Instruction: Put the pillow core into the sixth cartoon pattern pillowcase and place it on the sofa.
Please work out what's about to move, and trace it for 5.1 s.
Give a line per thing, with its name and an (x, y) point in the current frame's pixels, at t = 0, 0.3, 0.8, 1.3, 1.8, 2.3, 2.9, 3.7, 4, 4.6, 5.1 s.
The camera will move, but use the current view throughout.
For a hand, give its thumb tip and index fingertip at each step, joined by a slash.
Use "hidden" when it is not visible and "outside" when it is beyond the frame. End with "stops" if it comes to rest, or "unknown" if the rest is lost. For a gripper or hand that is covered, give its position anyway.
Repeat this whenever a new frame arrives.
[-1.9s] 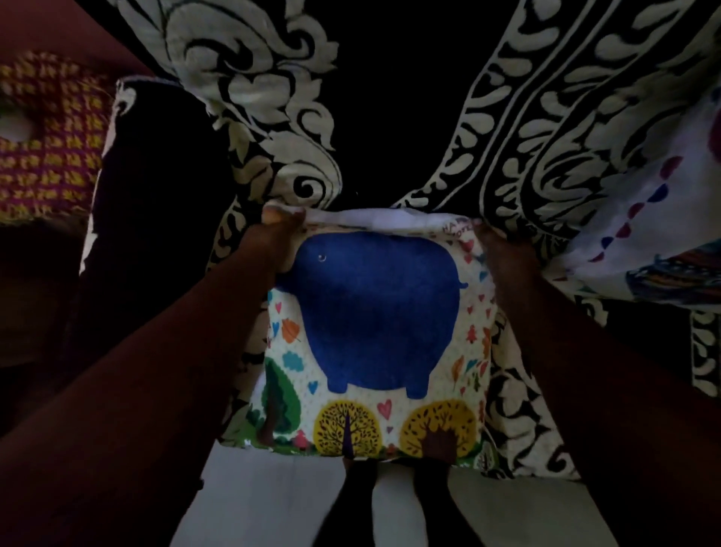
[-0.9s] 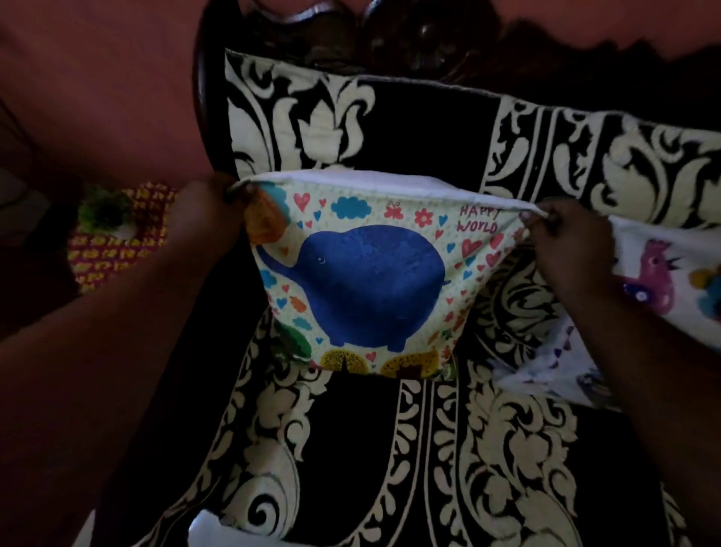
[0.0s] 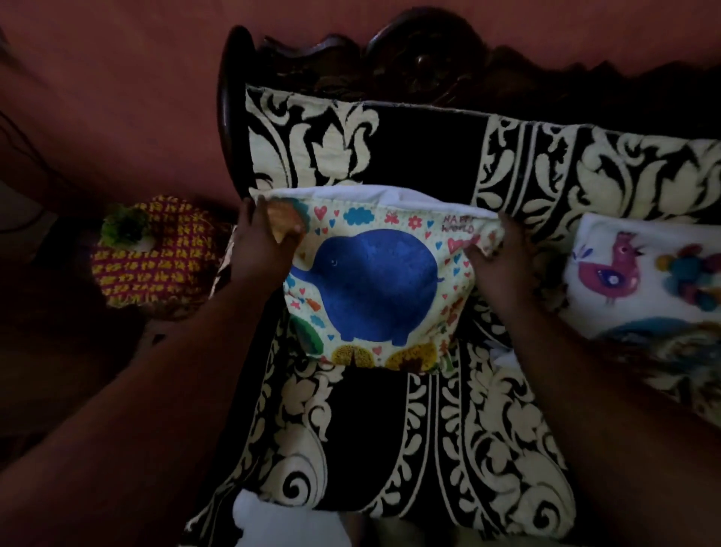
left hand: (299, 233)/(263, 203) (345, 292)/(307, 277) outside/(296, 544) unknown
right hand: (468, 244)/(499, 219) (492, 282)/(516, 260) (640, 436)/(592, 355) unknown

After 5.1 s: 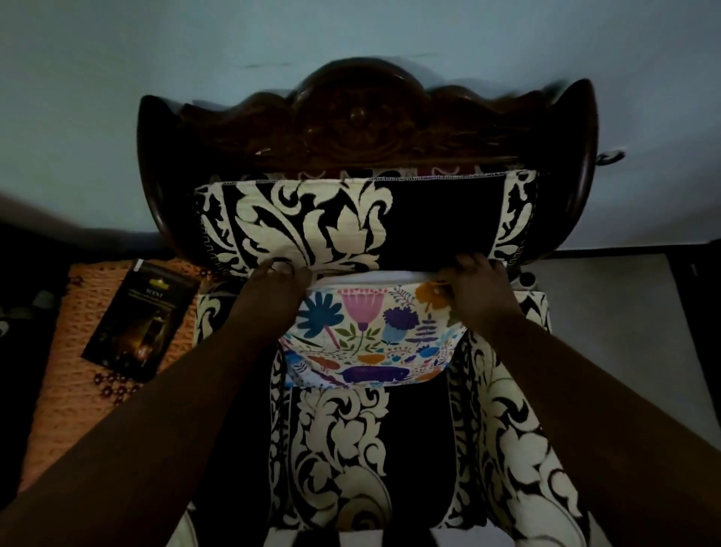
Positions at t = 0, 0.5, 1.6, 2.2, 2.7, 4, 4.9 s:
floral pillow with purple elephant: (367, 334) (361, 329) (364, 342) (372, 354) (372, 354) hidden hidden
left hand: (289, 308)/(293, 287) (257, 275)/(260, 265) (288, 325)/(272, 311) outside/(31, 526) unknown
right hand: (445, 292)/(445, 277) (476, 279)/(475, 259) (438, 314)/(443, 305) (248, 497)/(287, 414) outside outside outside

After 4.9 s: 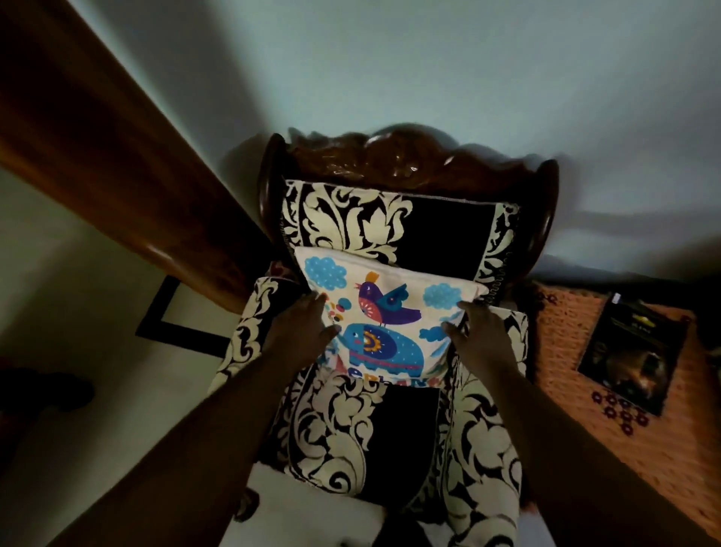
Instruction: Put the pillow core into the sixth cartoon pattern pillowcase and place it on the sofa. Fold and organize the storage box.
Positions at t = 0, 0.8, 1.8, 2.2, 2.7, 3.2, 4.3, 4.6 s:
left hand: (340, 326)/(324, 296) (296, 263)/(304, 255) (291, 292)/(278, 280) (121, 401)/(142, 377) outside unknown
right hand: (444, 325)/(459, 306) (459, 291)/(463, 285) (391, 290)/(402, 279) (251, 351)/(271, 328) outside outside outside outside

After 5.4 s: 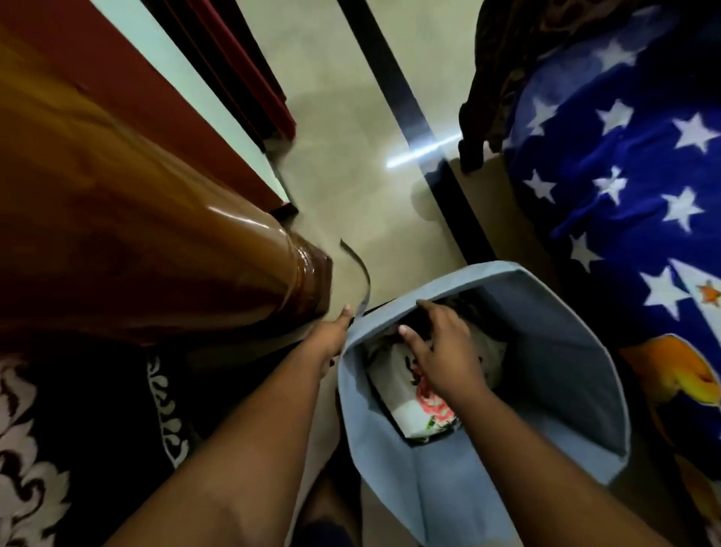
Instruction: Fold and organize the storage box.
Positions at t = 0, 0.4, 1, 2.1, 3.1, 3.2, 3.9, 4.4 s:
grey fabric storage box with lid: (479, 400) (482, 395) (453, 358) (465, 394) (448, 369) (447, 370) (437, 325) (374, 167)
left hand: (347, 300)/(342, 333) (359, 311)/(357, 320) (337, 225)/(323, 202) outside (407, 492)/(379, 432) (391, 463)/(335, 417) (365, 369)/(345, 337) (348, 234)/(293, 197)
right hand: (402, 327)/(419, 303) (387, 317)/(403, 302) (509, 196)/(474, 210) outside/(534, 546) (557, 453)/(649, 452) (552, 422)/(637, 407) (573, 348)/(570, 351) (427, 206)/(470, 161)

